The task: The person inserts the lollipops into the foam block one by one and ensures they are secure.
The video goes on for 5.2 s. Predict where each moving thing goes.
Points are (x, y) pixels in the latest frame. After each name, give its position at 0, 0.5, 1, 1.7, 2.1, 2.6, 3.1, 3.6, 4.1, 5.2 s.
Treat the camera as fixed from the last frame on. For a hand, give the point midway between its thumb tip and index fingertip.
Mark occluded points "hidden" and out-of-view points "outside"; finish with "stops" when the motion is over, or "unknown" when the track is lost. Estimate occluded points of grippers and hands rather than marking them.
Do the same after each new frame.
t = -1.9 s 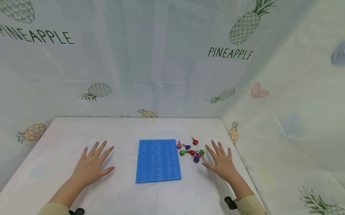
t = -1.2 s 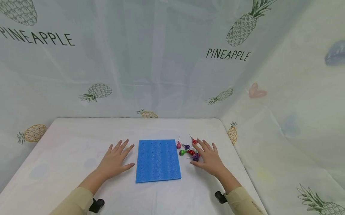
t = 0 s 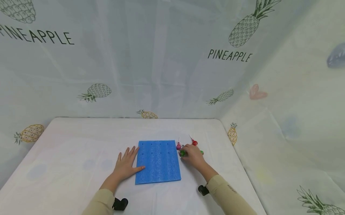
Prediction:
green lollipop: (183, 153) (183, 153) (182, 147) (166, 143) (157, 141) (149, 140) (145, 137) (145, 138) stops
right hand: (182, 157) (181, 156) (177, 150) (164, 144) (156, 142) (147, 140) (144, 138) (143, 139) (142, 140) (149, 141)

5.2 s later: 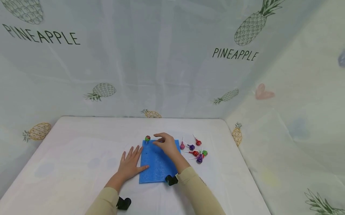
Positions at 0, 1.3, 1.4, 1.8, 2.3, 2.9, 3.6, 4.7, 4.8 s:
green lollipop: (204, 153) (204, 153) (204, 153) (205, 153) (205, 153) (204, 154) (206, 157) (196, 149) (195, 149)
right hand: (153, 140) (197, 148) (199, 149) (205, 153) (207, 155) (206, 155) (207, 158) (196, 151) (194, 150)

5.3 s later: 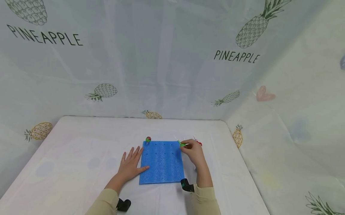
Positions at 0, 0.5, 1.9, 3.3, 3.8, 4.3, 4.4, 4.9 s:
green lollipop: (183, 145) (173, 142) (159, 134) (158, 136) (157, 137) (157, 139) stops
right hand: (181, 147) (172, 144) (156, 138) (155, 138) (154, 139) (154, 140) (154, 140) (161, 138)

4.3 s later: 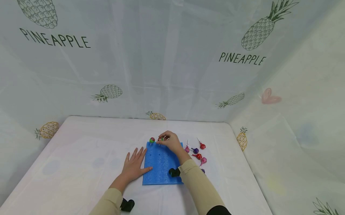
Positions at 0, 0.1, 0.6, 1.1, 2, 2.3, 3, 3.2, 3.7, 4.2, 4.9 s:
red lollipop: (198, 156) (198, 156) (198, 156) (198, 156) (198, 156) (198, 156) (200, 157) (200, 156) (203, 151) (199, 148) (187, 143)
right hand: (158, 141) (157, 141) (164, 140) (178, 143) (195, 153) (198, 156) (200, 160) (200, 159) (202, 154) (198, 151) (185, 146)

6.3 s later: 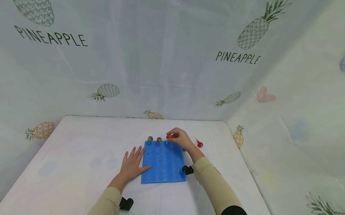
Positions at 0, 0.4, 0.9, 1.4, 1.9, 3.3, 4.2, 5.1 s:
right hand: (167, 139) (168, 138) (167, 139) (168, 140) (166, 140) (194, 144) (201, 147) (202, 146)

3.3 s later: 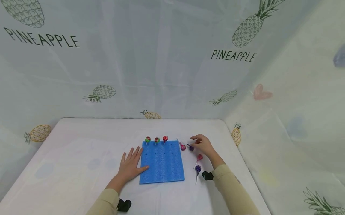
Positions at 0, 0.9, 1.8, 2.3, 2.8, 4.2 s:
red lollipop: hidden (198, 143) (199, 142) (197, 139) (191, 138) (175, 137)
right hand: (192, 143) (199, 146) (200, 145) (196, 141) (189, 140) (176, 138)

